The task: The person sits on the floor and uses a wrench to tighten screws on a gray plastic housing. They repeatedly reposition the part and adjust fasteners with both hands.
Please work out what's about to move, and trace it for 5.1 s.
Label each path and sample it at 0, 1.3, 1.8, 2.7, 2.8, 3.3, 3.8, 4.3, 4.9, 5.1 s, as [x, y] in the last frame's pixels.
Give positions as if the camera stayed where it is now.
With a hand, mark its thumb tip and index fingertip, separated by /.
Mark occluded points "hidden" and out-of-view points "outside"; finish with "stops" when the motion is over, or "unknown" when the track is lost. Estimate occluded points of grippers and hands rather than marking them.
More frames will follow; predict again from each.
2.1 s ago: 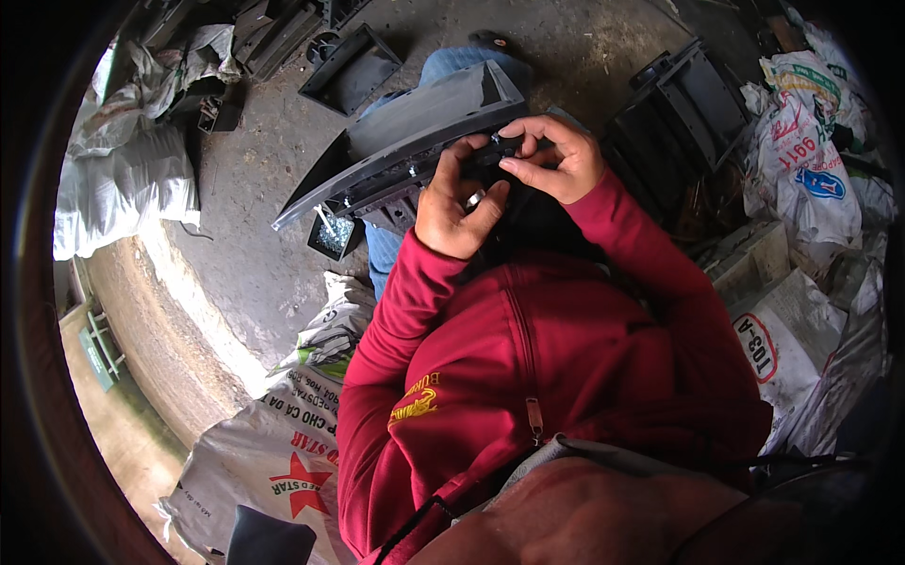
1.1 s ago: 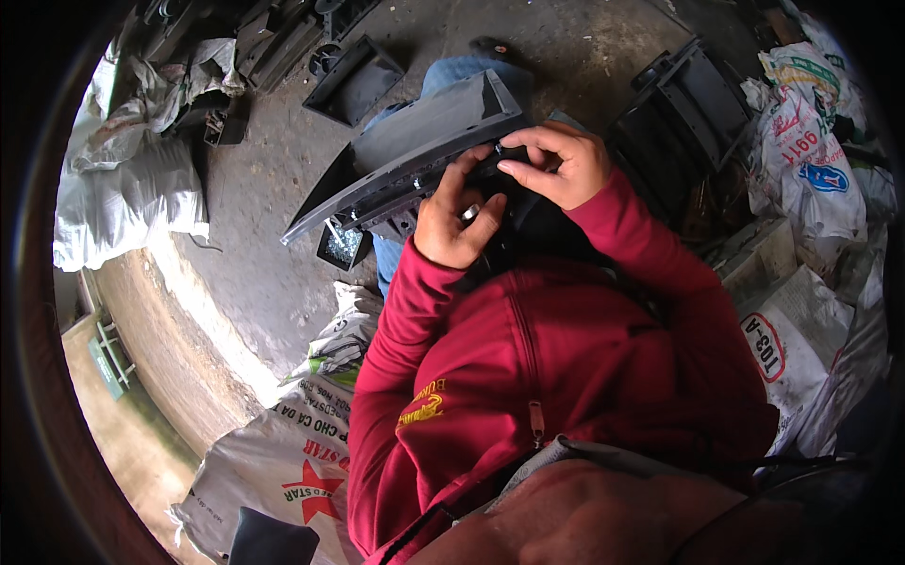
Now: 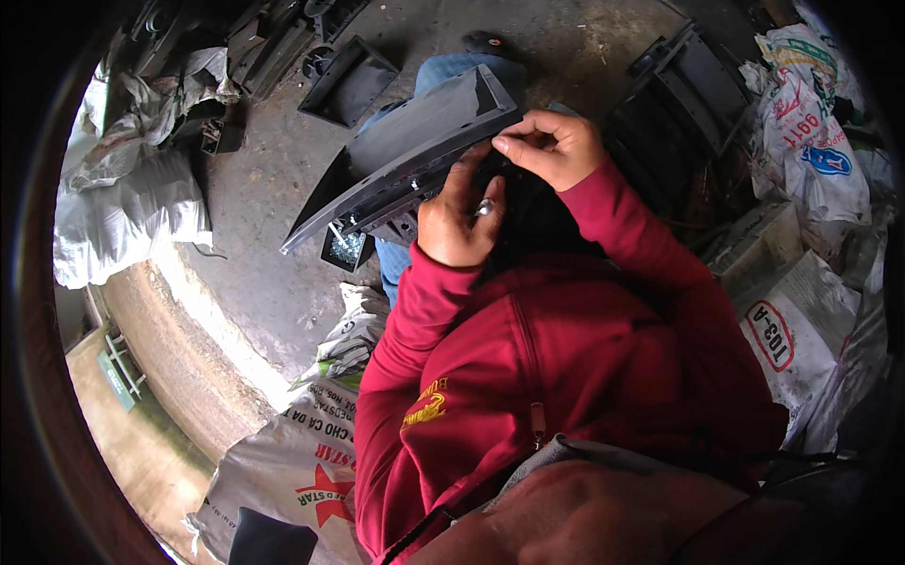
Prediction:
right hand: [498, 146]/[503, 140] [504, 161]/[501, 136] [504, 162]/[503, 139] [500, 169]/[501, 141] stops

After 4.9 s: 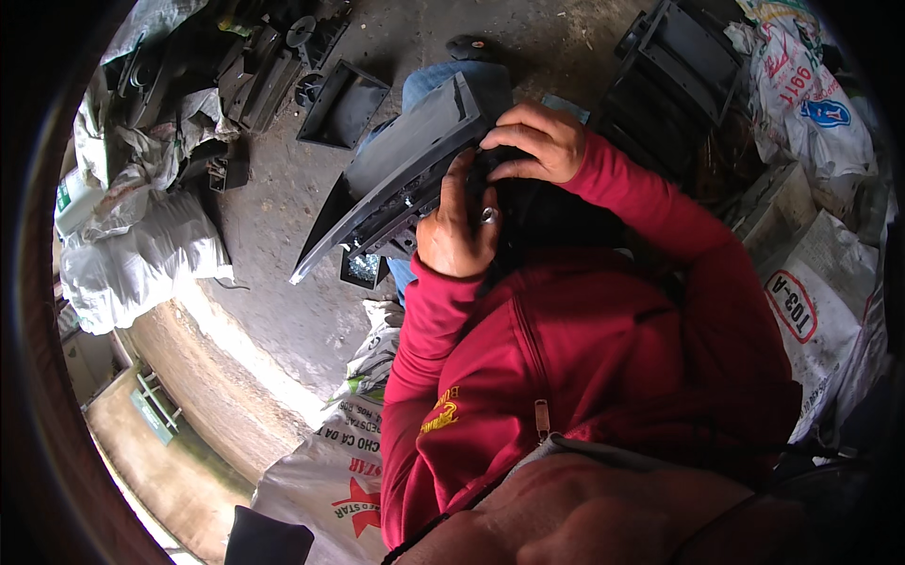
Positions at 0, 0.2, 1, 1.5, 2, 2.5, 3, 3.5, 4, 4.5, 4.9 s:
metal socket wrench: [488, 216] [487, 214] [485, 212] [474, 218] [468, 215] [455, 210] [450, 227] [468, 224] [477, 225] stops
right hand: [495, 173]/[489, 143] [493, 174]/[490, 144] [492, 172]/[458, 89] [490, 172]/[458, 91] [503, 168]/[494, 141] [506, 165]/[488, 139] [497, 173]/[484, 146] stops

